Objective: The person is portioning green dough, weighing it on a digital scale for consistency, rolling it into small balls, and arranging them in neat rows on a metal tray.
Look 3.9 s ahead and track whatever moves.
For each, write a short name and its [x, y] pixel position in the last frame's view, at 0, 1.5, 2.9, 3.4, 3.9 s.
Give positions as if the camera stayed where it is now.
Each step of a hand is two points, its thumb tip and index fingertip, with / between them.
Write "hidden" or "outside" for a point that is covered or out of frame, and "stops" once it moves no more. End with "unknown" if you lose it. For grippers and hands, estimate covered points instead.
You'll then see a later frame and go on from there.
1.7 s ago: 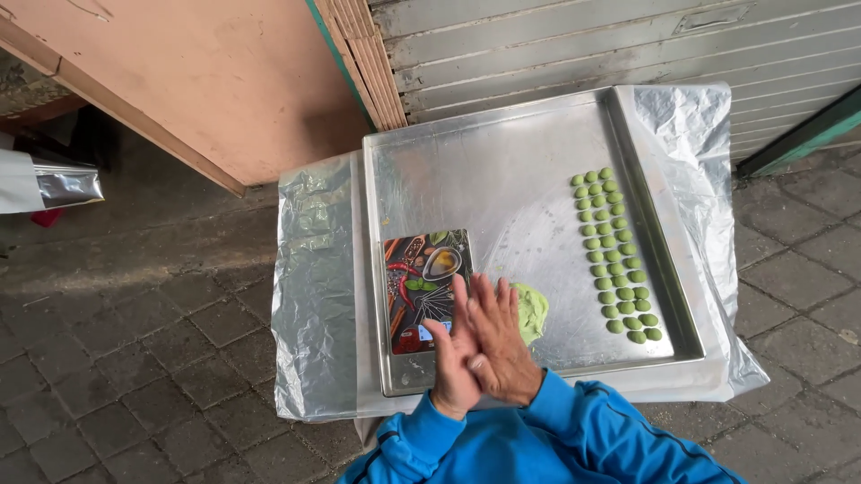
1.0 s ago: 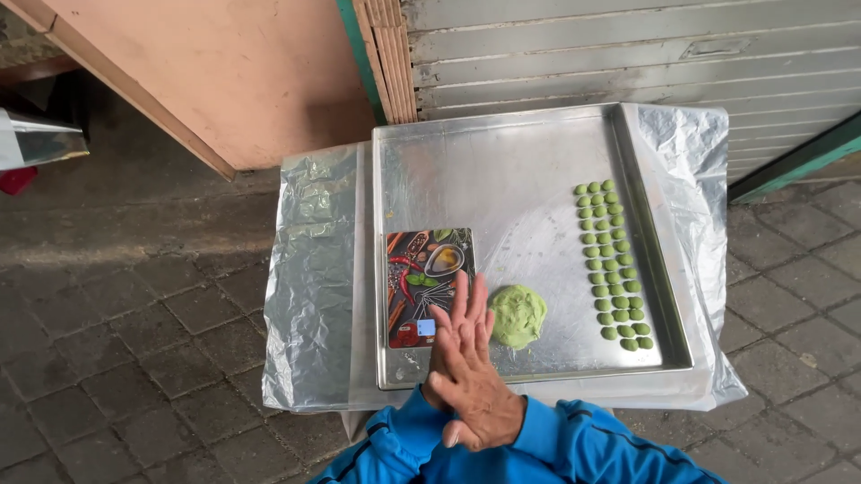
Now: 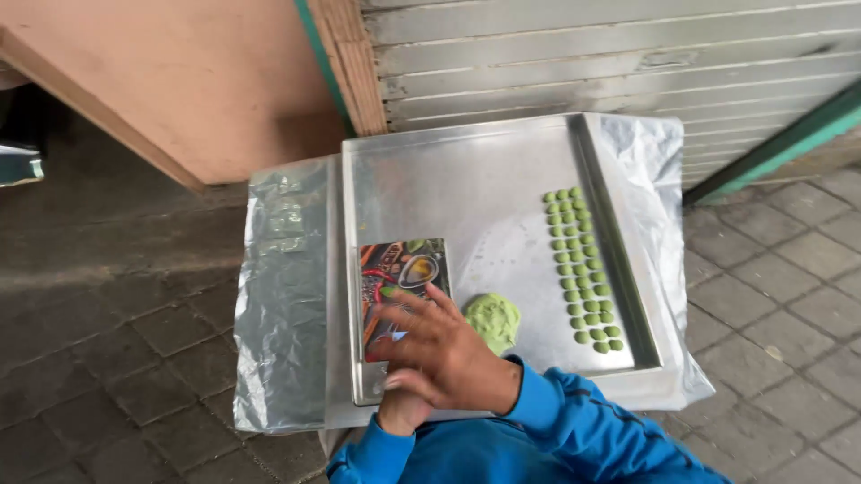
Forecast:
left hand: [431, 291]/[394, 301] [370, 327]/[410, 279] [403, 340]/[438, 294] [400, 340]/[438, 290] [396, 346]/[434, 301]
right hand: [456, 355]/[454, 322] [395, 422]/[379, 342] [441, 371]/[443, 311] [435, 366]/[430, 306] [419, 364]/[414, 305]

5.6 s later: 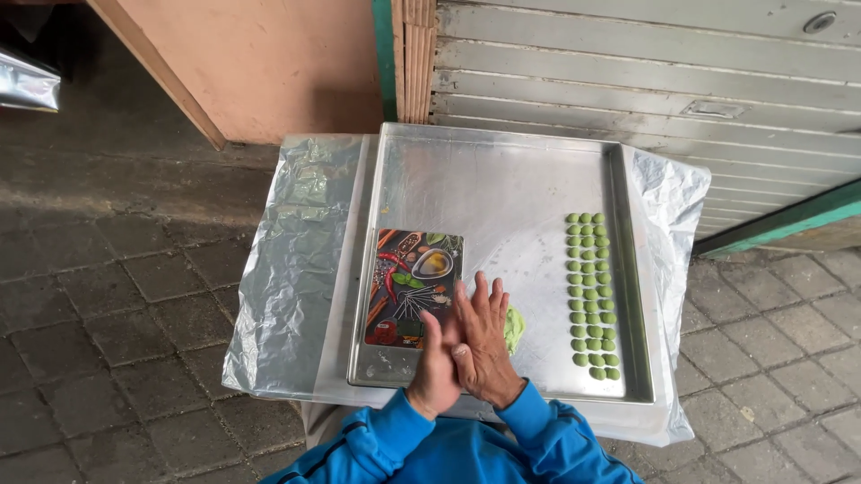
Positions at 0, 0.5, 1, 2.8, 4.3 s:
left hand: [422, 315]/[467, 282] [402, 336]/[441, 283] [425, 360]/[449, 299] [429, 322]/[463, 290] [406, 302]/[461, 287]
right hand: [453, 351]/[460, 296] [442, 355]/[434, 289] [429, 354]/[426, 293] [439, 370]/[436, 301] [458, 365]/[462, 331]

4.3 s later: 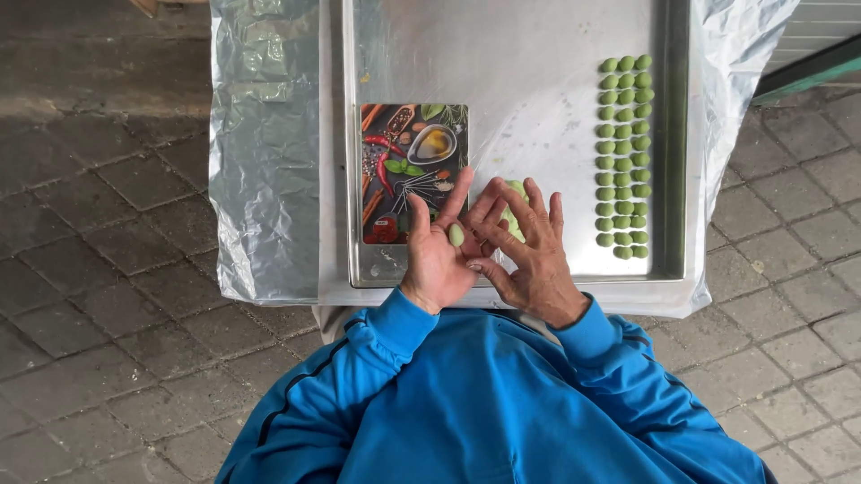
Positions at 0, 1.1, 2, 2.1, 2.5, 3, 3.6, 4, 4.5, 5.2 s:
small green dough ball: [456, 234] [614, 259] [606, 254] stops
small piece of green dough: hidden hidden hidden hidden hidden hidden [549, 240] [505, 235] [416, 159] [406, 170]
left hand: [403, 196]/[468, 171] [410, 202]/[465, 181] [399, 203]/[452, 182] [404, 203]/[453, 184] [514, 258]/[517, 234] [507, 255]/[517, 228] [513, 252]/[517, 225] [501, 241]/[508, 221] [410, 160]/[412, 157] [351, 159]/[355, 136]
right hand: [469, 262]/[472, 225] [598, 265]/[616, 261] [618, 259]/[621, 257] [645, 254]/[645, 250] [525, 245]/[529, 227] [527, 243]/[531, 237] [554, 241]/[552, 236] [511, 231]/[527, 223] [524, 234]/[528, 235] [533, 237]/[535, 239]

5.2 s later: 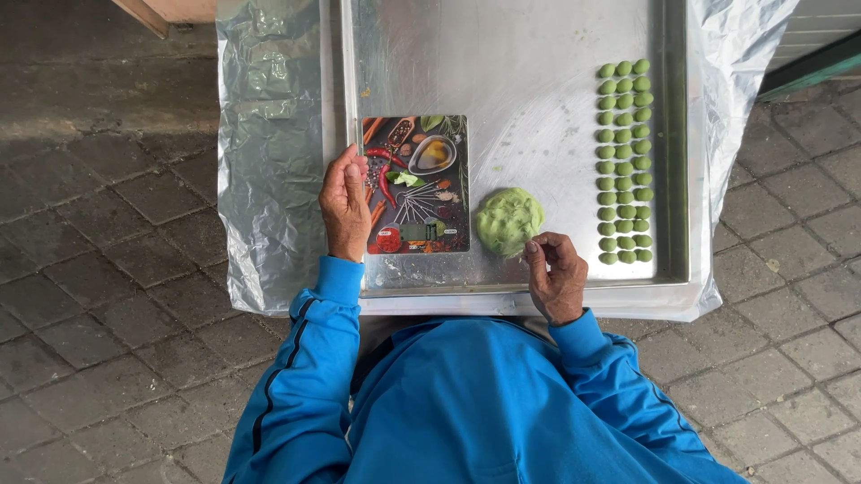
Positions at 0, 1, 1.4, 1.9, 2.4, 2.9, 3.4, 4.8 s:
left hand: [350, 169]/[354, 147] [353, 168]/[360, 151] [360, 168]/[366, 154] [493, 242]/[502, 228] [515, 249]/[518, 227] [458, 210]/[464, 205] [403, 176]/[410, 171] [340, 163]/[345, 149]
right hand: [533, 241]/[535, 243] [557, 216]/[557, 215] [548, 216]/[550, 212] [527, 245]/[537, 232] [529, 239]/[531, 236] [517, 237]/[512, 247] [532, 237]/[525, 247] [531, 234]/[526, 245]

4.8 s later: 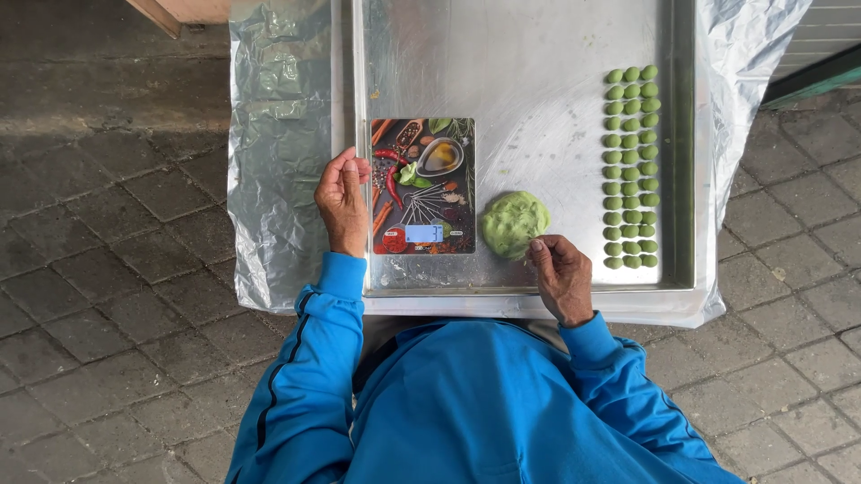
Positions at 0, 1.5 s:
small piece of green dough: [409, 173] [480, 254]
left hand: [349, 163]/[354, 149] [480, 249]/[475, 242]
right hand: [537, 236]/[532, 247] [476, 263]/[478, 236]

